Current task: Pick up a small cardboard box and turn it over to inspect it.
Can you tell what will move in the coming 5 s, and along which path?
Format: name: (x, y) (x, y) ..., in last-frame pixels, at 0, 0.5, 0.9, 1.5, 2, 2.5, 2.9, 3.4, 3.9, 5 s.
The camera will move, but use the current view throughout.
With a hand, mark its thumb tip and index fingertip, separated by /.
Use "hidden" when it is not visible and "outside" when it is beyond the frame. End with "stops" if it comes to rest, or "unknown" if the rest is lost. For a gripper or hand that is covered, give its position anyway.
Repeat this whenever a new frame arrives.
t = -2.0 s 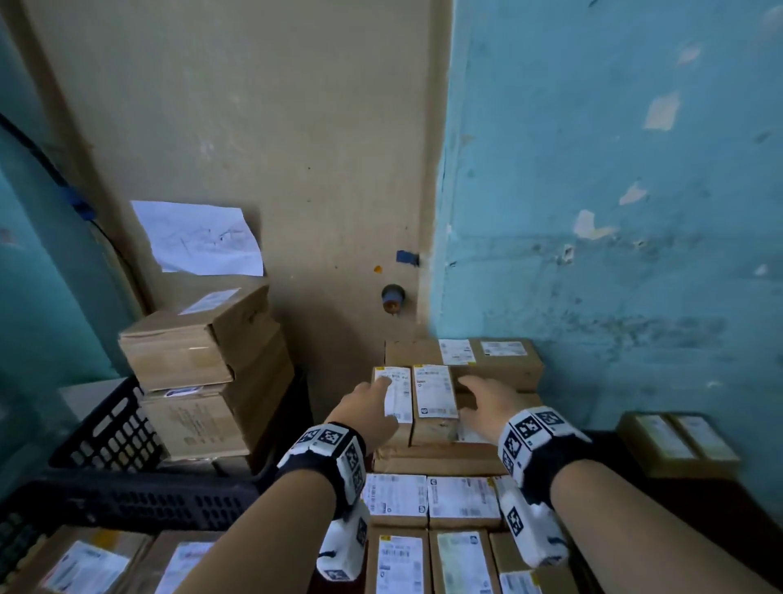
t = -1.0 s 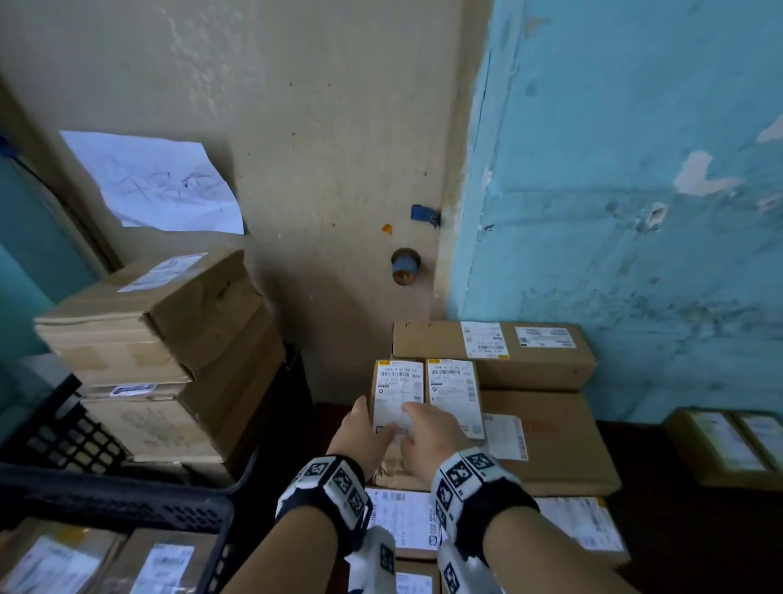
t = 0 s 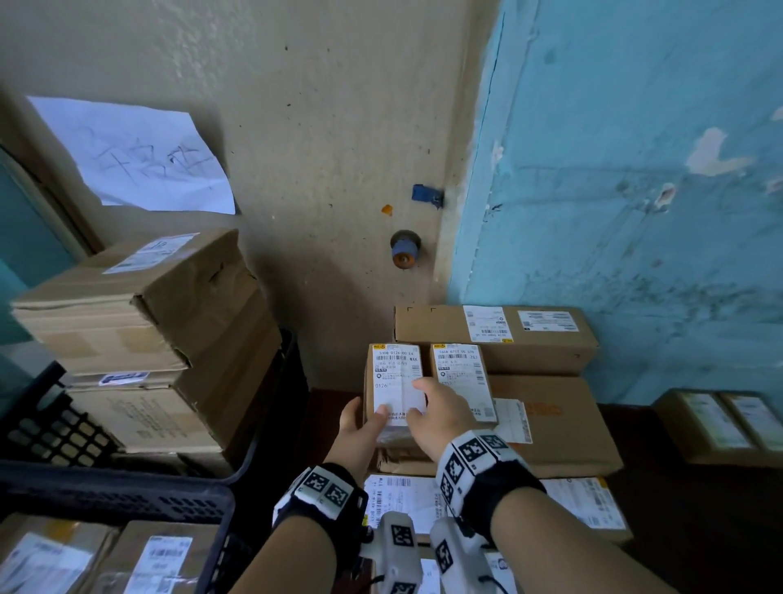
small cardboard box with white D126 label: (395, 388) (407, 322) (599, 70) hidden hidden hidden hidden hidden hidden outside
left hand: (385, 407)/(359, 397) (397, 353)/(385, 325) (681, 106)/(568, 51) unknown
right hand: (411, 403)/(414, 377) (412, 350)/(416, 322) (638, 118)/(675, 20) unknown

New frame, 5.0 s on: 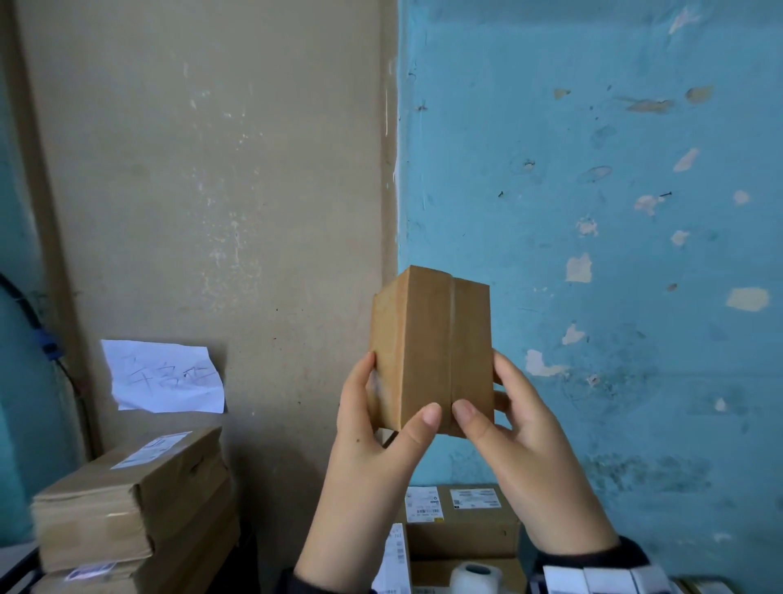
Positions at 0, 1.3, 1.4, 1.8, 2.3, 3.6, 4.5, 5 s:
small cardboard box with white D126 label: (433, 352) (417, 353) (416, 353) (427, 358) (440, 358) (436, 381) (439, 371) (440, 378)
left hand: (452, 423)/(385, 350) (401, 389)/(397, 372) (373, 394)/(377, 368) (411, 391)/(379, 348) (427, 425)/(405, 361) (410, 411)/(401, 387) (391, 419)/(387, 377) (427, 445)/(394, 366)
right hand: (452, 399)/(465, 346) (482, 407)/(468, 352) (462, 398)/(468, 358) (450, 418)/(463, 358) (464, 424)/(471, 346) (465, 419)/(445, 375) (473, 413)/(470, 377) (472, 413)/(471, 370)

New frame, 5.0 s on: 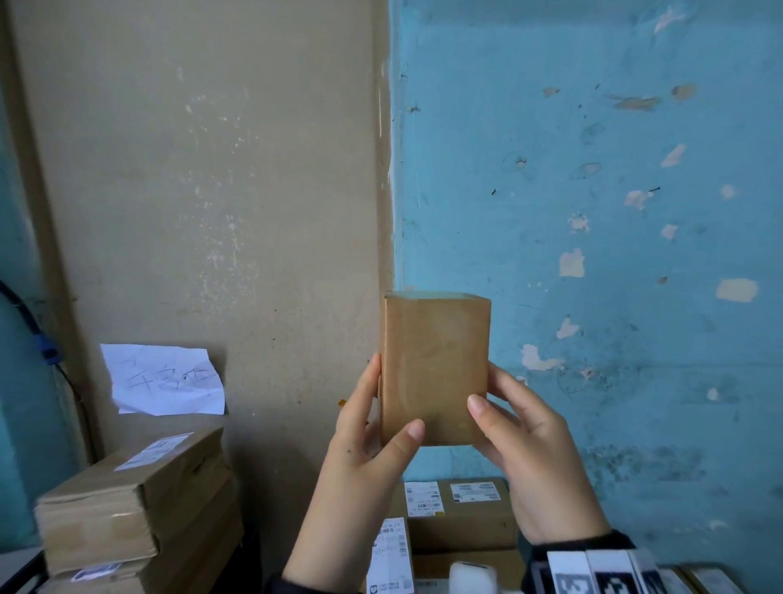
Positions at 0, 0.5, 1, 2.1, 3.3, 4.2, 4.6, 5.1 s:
small cardboard box with white D126 label: (436, 369) (429, 368) (426, 389) (424, 379) (338, 406) (624, 524) outside outside
left hand: (425, 432)/(391, 358) (413, 421)/(391, 386) (413, 413)/(389, 391) (390, 417)/(373, 363) (311, 481)/(307, 420) outside/(552, 526) outside outside
right hand: (468, 402)/(466, 361) (505, 401)/(465, 362) (452, 425)/(453, 378) (487, 420)/(464, 385) (364, 485)/(380, 403) outside/(678, 539) outside outside

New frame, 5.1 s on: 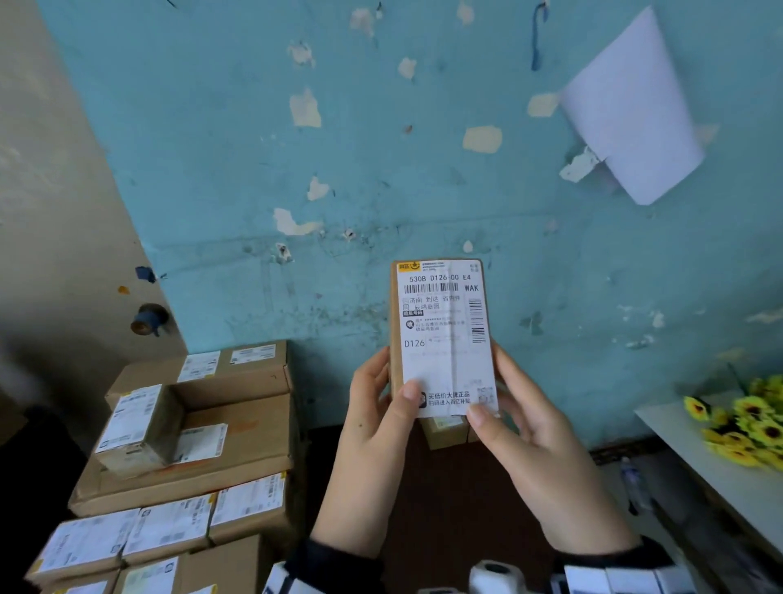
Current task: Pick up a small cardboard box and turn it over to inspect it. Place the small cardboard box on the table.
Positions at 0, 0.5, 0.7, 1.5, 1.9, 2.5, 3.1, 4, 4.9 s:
small cardboard box with white D126 label: (443, 338) (438, 290) (441, 287) (407, 375) (411, 426) (415, 448) (410, 421) stops
left hand: (420, 376)/(404, 345) (419, 308)/(413, 288) (431, 301)/(419, 287) (398, 387)/(396, 374) (406, 435)/(402, 430) (411, 459)/(405, 453) (411, 439)/(393, 433) (390, 434)/(370, 422) (278, 316)/(277, 287)
right hand: (460, 410)/(471, 341) (450, 330)/(460, 281) (457, 326)/(461, 281) (425, 382)/(420, 364) (425, 427)/(423, 413) (429, 455)/(427, 460) (429, 434)/(424, 440) (430, 408)/(430, 405) (344, 287)/(343, 264)

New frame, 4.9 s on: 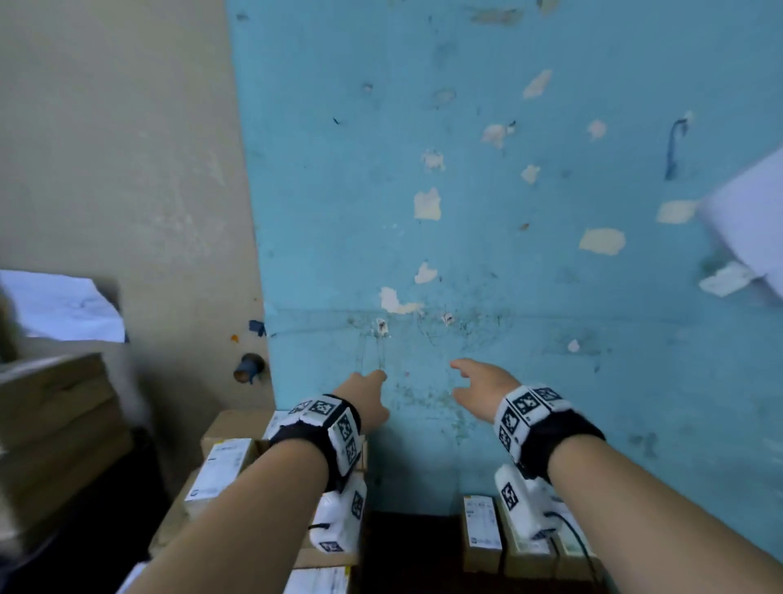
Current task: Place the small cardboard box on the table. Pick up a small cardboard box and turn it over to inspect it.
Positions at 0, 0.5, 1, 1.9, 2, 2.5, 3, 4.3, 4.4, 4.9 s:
small cardboard box with white B752 label and torn side: (223, 478) (223, 478) (223, 478) (223, 478) (223, 478) (228, 483) (238, 489) (69, 281) (29, 232) (22, 175)
left hand: (383, 406)/(383, 373) (370, 472)/(386, 426) (203, 506)/(250, 478) (99, 471)/(140, 458) (120, 472)/(157, 456) (201, 468)/(193, 469) (219, 474)/(216, 482) outside outside outside
right hand: (453, 387)/(451, 359) (511, 523)/(498, 464) (357, 532)/(364, 469) (168, 480)/(177, 462) (182, 478)/(188, 464) (214, 472)/(239, 457) (218, 478)/(238, 476) (11, 305)/(55, 267) outside/(21, 222) outside/(9, 147)

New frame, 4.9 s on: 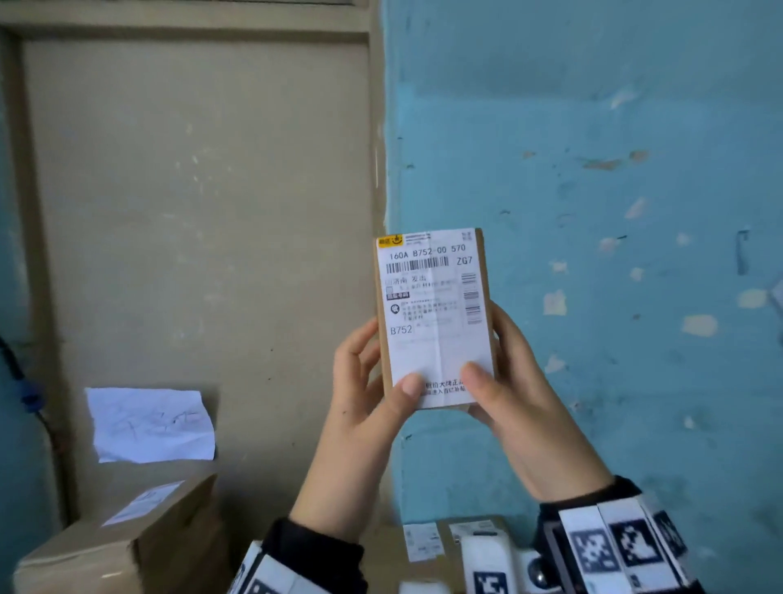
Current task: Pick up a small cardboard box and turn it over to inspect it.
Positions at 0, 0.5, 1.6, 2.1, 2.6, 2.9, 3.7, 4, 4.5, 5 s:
small cardboard box with white B752 label and torn side: (434, 318) (515, 370) (521, 387) (514, 394) (534, 406) (537, 404) (523, 417) (534, 421) (539, 422) (517, 403)
left hand: (423, 385)/(392, 322) (521, 435)/(474, 370) (509, 421)/(505, 382) (516, 455)/(471, 393) (534, 479)/(507, 413) (540, 474)/(524, 412) (563, 491)/(462, 401) (546, 487)/(497, 414) (543, 485)/(487, 409) (485, 440)/(464, 402)
right hand: (452, 372)/(461, 300) (541, 433)/(531, 356) (550, 446)/(565, 390) (557, 460)/(537, 392) (577, 469)/(547, 397) (586, 470)/(557, 390) (545, 473)/(561, 413) (572, 489)/(546, 401) (572, 483)/(547, 405) (582, 455)/(569, 396)

